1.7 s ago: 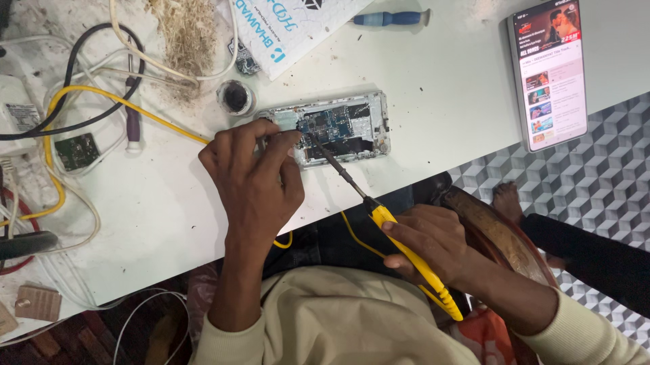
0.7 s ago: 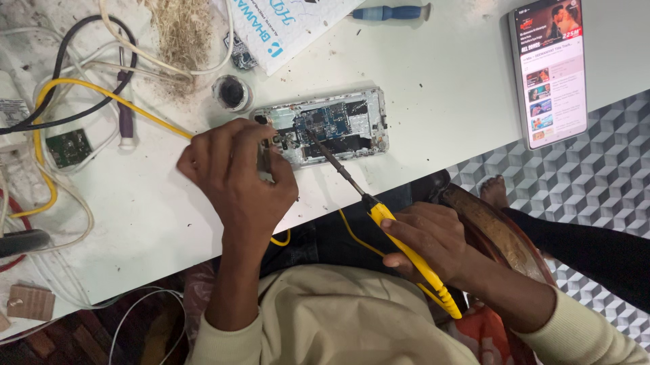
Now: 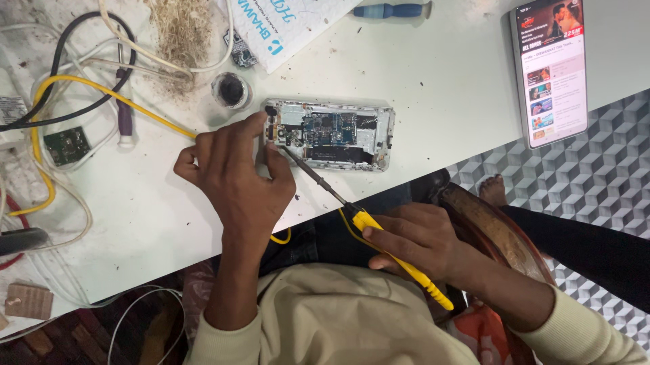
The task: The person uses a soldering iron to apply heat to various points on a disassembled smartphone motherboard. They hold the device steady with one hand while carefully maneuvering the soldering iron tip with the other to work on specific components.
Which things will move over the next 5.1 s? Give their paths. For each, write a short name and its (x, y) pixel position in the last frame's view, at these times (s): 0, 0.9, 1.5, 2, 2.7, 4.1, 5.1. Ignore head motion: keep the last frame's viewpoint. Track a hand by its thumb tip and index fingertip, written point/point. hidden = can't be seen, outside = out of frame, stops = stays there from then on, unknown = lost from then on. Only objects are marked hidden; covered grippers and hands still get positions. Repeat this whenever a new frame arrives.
yellow soldering iron: (374, 228) (386, 222) (385, 222) (386, 222) (378, 220) (375, 215) (374, 210)
disassembled smartphone with exposed motherboard: (328, 135) (327, 140) (327, 147) (326, 144) (337, 150) stops
left hand: (268, 148)/(262, 118) (264, 148)/(260, 111) (298, 137)/(280, 107) (287, 131)/(276, 113) (282, 127)/(279, 115) stops
right hand: (365, 265)/(369, 231) (372, 254)/(380, 222) (371, 256)/(380, 220) (375, 249)/(383, 221) (367, 248)/(373, 219) (367, 248)/(369, 213) (366, 245)/(370, 208)

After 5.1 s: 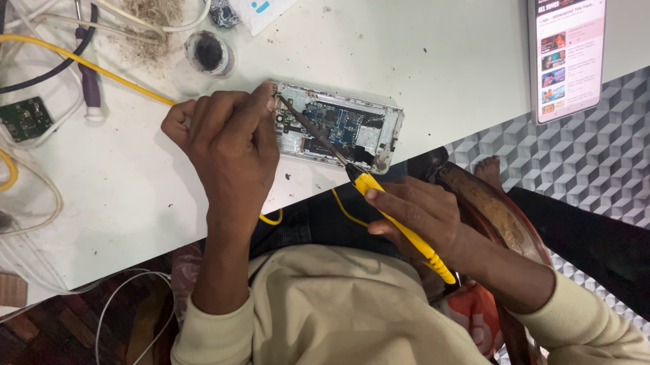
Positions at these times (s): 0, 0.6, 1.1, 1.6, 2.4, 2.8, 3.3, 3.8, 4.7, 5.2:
yellow soldering iron: (374, 194) (374, 187) (382, 178) (400, 167) (391, 165) (391, 166) (388, 167) stops
disassembled smartphone with exposed motherboard: (336, 127) (335, 125) (336, 123) (335, 123) (335, 122) (336, 123) (334, 123) (329, 110) (331, 103) (328, 103)
left hand: (271, 103)/(271, 86) (270, 103)/(268, 85) (268, 104)/(267, 89) (267, 99)/(266, 86) (269, 100)/(266, 91) (267, 103)/(268, 88) (259, 119)/(271, 92) (253, 119)/(267, 98) (254, 118)/(273, 96) (252, 120)/(248, 76)
right hand: (365, 231)/(370, 192) (366, 229)/(372, 186) (383, 216)/(385, 172) (422, 189)/(411, 160) (411, 191)/(400, 159) (411, 190)/(399, 158) (402, 200)/(394, 161) stops

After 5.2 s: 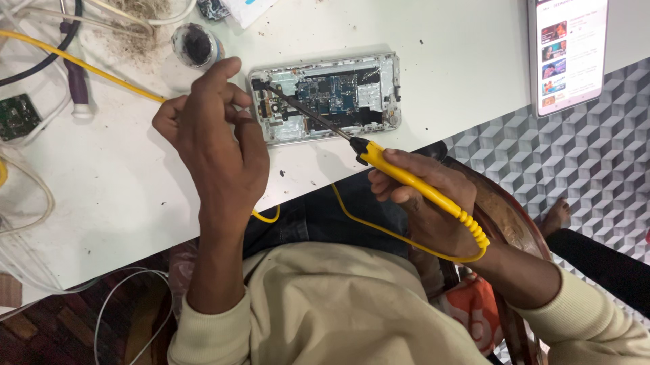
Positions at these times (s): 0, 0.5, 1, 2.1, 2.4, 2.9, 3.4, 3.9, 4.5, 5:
yellow soldering iron: (383, 161) (388, 161) (391, 164) (391, 162) (385, 162) (387, 163) (386, 165) (446, 162) (459, 130) (468, 108)
disassembled smartphone with exposed motherboard: (325, 99) (325, 99) (325, 99) (325, 99) (325, 99) (325, 99) (324, 100) (322, 101) (321, 100) (314, 119)
left hand: (246, 117)/(241, 72) (229, 108)/(230, 111) (227, 105)/(227, 117) (234, 96)/(215, 75) (242, 95)/(224, 74) (243, 95)/(227, 77) (250, 94)/(245, 88) (285, 107)/(250, 75) (313, 125)/(275, 73) (328, 157)/(284, 98)
right hand: (398, 198)/(391, 153) (406, 201)/(397, 156) (418, 208)/(402, 156) (414, 208)/(397, 156) (404, 203)/(395, 154) (398, 201)/(397, 151) (385, 192)/(397, 150) (460, 161)/(473, 158) (469, 140)/(462, 125) (503, 113)/(480, 95)

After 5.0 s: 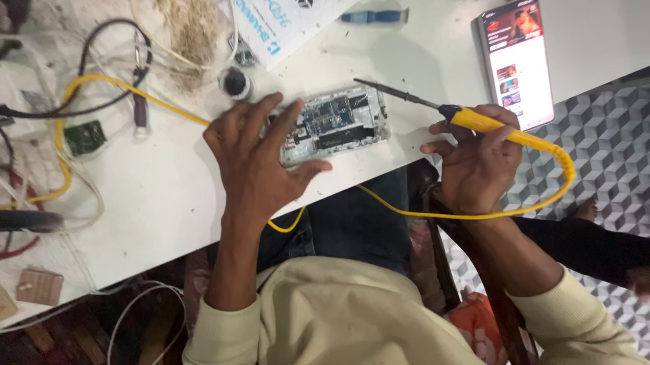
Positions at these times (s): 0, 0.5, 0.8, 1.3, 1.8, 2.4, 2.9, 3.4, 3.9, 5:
yellow soldering iron: (471, 121) (456, 117) (495, 121) (504, 113) (507, 105) (505, 96) (504, 93) (505, 95) (498, 103) (501, 93)
disassembled smartphone with exposed motherboard: (325, 125) (326, 142) (331, 135) (334, 124) (330, 115) stops
left hand: (337, 162)/(297, 103) (332, 177)/(309, 123) (334, 174)/(320, 122) (335, 171)/(321, 118) (331, 164)/(314, 104) (330, 164)/(307, 99) (332, 164)/(309, 100) (330, 164)/(310, 99) (331, 165)/(310, 102) (331, 164)/(308, 105)
right hand: (505, 127)/(483, 109) (503, 112)/(461, 108) (537, 123)/(508, 103) (474, 99)/(549, 125) (537, 109)/(540, 86) (552, 97)/(523, 80) (542, 103)/(524, 71) (519, 111)/(541, 70) (452, 103)/(546, 98) (516, 101)/(548, 64)

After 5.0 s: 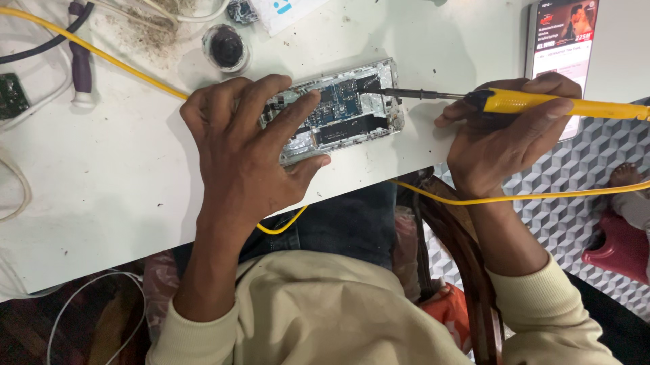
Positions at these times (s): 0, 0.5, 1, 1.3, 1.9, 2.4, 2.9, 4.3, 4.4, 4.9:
right hand: (520, 110)/(552, 77) (555, 115)/(524, 83) (556, 120)/(522, 84) (564, 120)/(522, 91) (547, 123)/(522, 85) (523, 115)/(549, 91) (545, 118)/(532, 81) (542, 117)/(523, 77) (543, 118)/(524, 78) (522, 108)/(541, 69)

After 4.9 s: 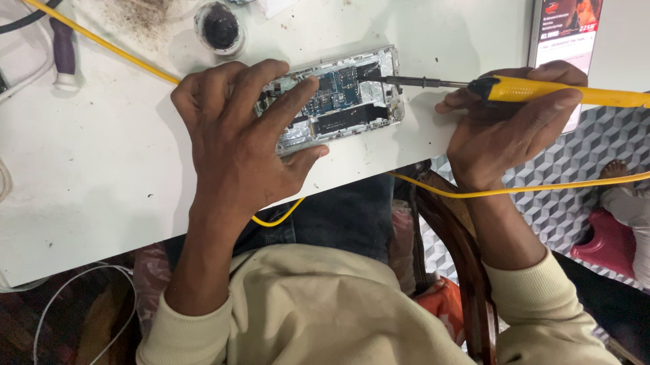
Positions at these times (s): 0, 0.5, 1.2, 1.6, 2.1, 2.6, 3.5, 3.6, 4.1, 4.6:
yellow soldering iron: (510, 89) (510, 91) (508, 95) (528, 85) (513, 88) (508, 90) (509, 89) (509, 88) (505, 83) (506, 82)
right hand: (528, 100)/(548, 59) (533, 99)/(532, 71) (462, 82)/(565, 115) (591, 85)/(553, 69) (578, 101)/(524, 73) (564, 106)/(520, 73) (574, 101)/(522, 72) (569, 105)/(521, 72) (563, 104)/(519, 68) (565, 106)/(522, 66)

